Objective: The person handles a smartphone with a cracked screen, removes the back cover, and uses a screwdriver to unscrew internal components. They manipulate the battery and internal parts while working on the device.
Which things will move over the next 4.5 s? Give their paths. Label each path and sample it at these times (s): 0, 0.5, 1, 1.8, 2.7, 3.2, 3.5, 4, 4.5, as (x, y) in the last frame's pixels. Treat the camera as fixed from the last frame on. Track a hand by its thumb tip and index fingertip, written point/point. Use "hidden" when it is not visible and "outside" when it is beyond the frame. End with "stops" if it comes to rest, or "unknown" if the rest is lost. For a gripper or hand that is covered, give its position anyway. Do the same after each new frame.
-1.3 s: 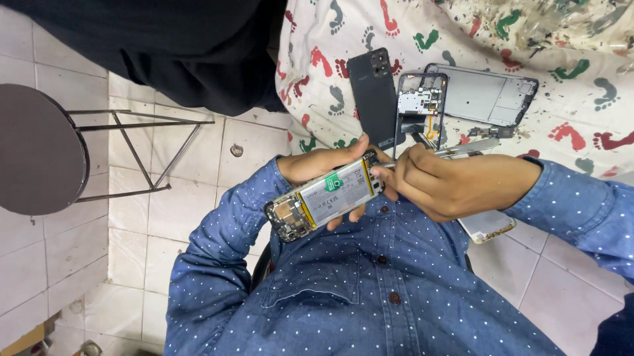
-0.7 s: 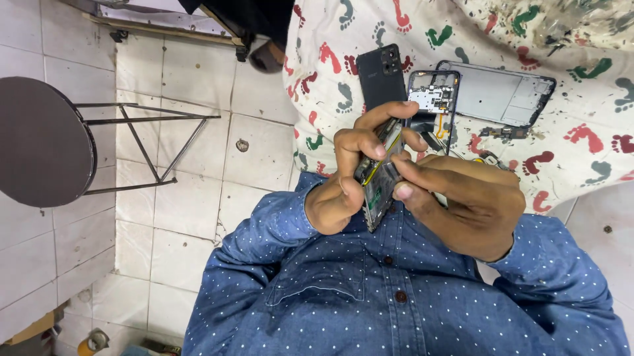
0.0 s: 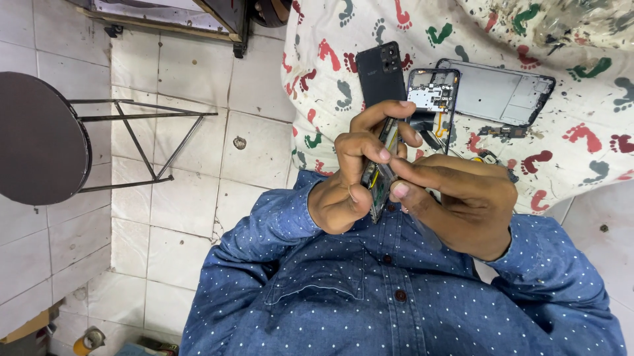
opened smartphone with exposed battery: (381, 170) (380, 168) (368, 205) (377, 178) (377, 180) (328, 194) (368, 169) (373, 171) (375, 172)
metal tweezers: (410, 210) (411, 208) (418, 205) (430, 200) hidden hidden (438, 201) (423, 204) (419, 200)
left hand: (356, 190)/(386, 153) (359, 193)/(384, 153) (357, 155)/(415, 128) (355, 174)/(397, 132) (367, 188)/(420, 133) (367, 123)/(396, 164) (353, 184)/(407, 122) (363, 201)/(407, 143) (368, 193)/(410, 133)
right hand: (402, 189)/(401, 159) (399, 190)/(396, 159) (412, 190)/(394, 159) (421, 184)/(413, 152) (410, 190)/(396, 160) (427, 172)/(395, 158) (421, 174)/(408, 148) (408, 188)/(396, 165) (405, 187)/(393, 160)

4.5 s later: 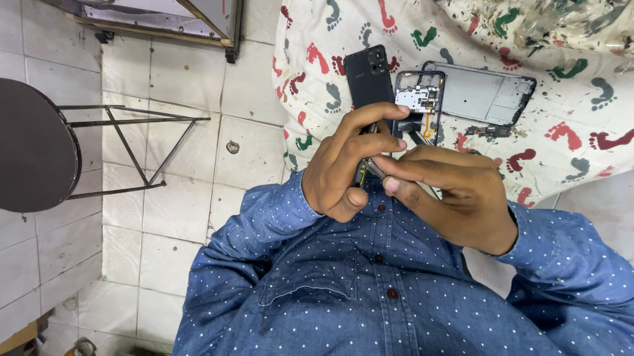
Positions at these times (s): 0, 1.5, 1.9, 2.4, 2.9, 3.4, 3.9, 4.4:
opened smartphone with exposed battery: (364, 170) (370, 177) (366, 199) (357, 171) (363, 184) (364, 184) (356, 199) (346, 173)
metal tweezers: (407, 198) (420, 205) (416, 198) (412, 188) (410, 199) (408, 198) hidden hidden
left hand: (357, 190)/(398, 132) (362, 207)/(402, 147) (354, 164)/(412, 138) (331, 152)/(393, 111) (337, 208)/(398, 143) (339, 204)/(397, 146) (343, 152)/(405, 133) (333, 132)/(391, 111)
right hand: (394, 185)/(382, 159) (407, 195)/(392, 171) (403, 185)/(382, 161) (415, 191)/(396, 162) (398, 194)/(381, 165) (398, 193)/(379, 165) (400, 175)/(375, 156) (409, 159)/(393, 139)

